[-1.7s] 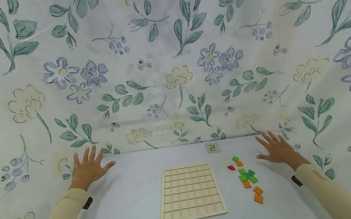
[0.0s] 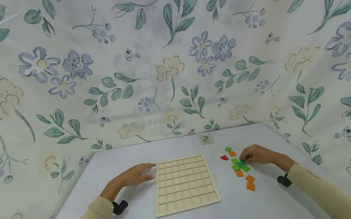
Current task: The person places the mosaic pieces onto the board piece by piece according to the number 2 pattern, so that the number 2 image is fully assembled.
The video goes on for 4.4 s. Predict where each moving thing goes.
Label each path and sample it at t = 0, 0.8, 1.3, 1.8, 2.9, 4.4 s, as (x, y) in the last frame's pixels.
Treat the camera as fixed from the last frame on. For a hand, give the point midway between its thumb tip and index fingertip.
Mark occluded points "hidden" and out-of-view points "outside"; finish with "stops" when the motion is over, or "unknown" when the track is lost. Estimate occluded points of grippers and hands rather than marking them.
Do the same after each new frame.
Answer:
dark green quarter-circle tile: (243, 161) (243, 161) (244, 161) (246, 160) (232, 155) (204, 156)
left hand: (147, 170) (152, 177) (152, 177) (151, 180) stops
right hand: (232, 161) (233, 162) (233, 162) (235, 161) (220, 158) (195, 157)

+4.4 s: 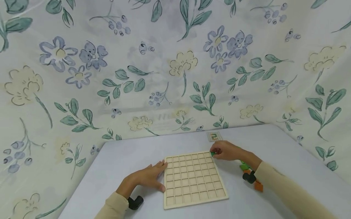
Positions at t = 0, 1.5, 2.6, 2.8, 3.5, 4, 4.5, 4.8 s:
dark green quarter-circle tile: (212, 154) (195, 157) (195, 161) stops
right hand: (203, 155) (186, 157) (186, 161) (186, 161) (186, 160) (188, 155) (210, 148) (220, 146)

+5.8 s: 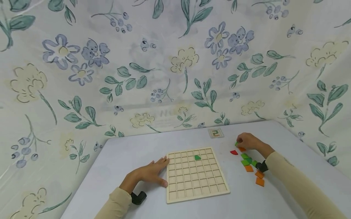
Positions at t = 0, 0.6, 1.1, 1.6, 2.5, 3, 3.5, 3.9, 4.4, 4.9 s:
light green square tile: (237, 144) (238, 144) (238, 145) (236, 143) (224, 143) (205, 147) (196, 148) (190, 152) (190, 156) (191, 157)
right hand: (227, 144) (227, 145) (227, 145) (226, 143) (213, 143) (196, 148) (187, 148) (181, 152) (181, 157) (181, 158)

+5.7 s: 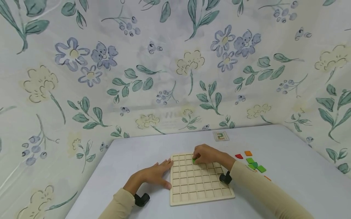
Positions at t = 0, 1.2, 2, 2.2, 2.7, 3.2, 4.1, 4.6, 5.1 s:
orange square tile: (248, 153) (248, 153) (248, 153) (248, 153) (247, 153) (247, 153) (246, 153) (243, 148) (228, 144)
right hand: (185, 161) (190, 151) (234, 148) (237, 151) (236, 154) (235, 153) (235, 153) (231, 150) (217, 146)

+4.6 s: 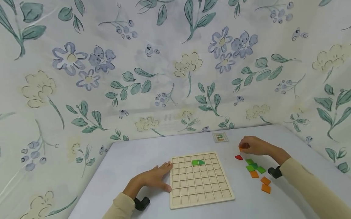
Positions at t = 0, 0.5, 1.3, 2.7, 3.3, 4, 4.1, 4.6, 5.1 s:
orange square tile: (242, 149) (227, 145) (206, 149) (188, 158) (187, 162) stops
right hand: (230, 151) (216, 147) (196, 150) (178, 158) (176, 162) stops

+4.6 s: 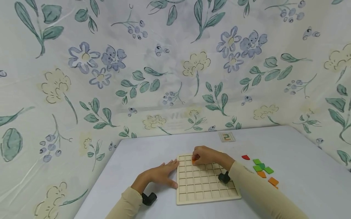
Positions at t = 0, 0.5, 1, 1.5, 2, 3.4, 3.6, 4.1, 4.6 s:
right hand: (184, 162) (184, 162) (186, 157) (203, 152) (230, 154) (250, 166) stops

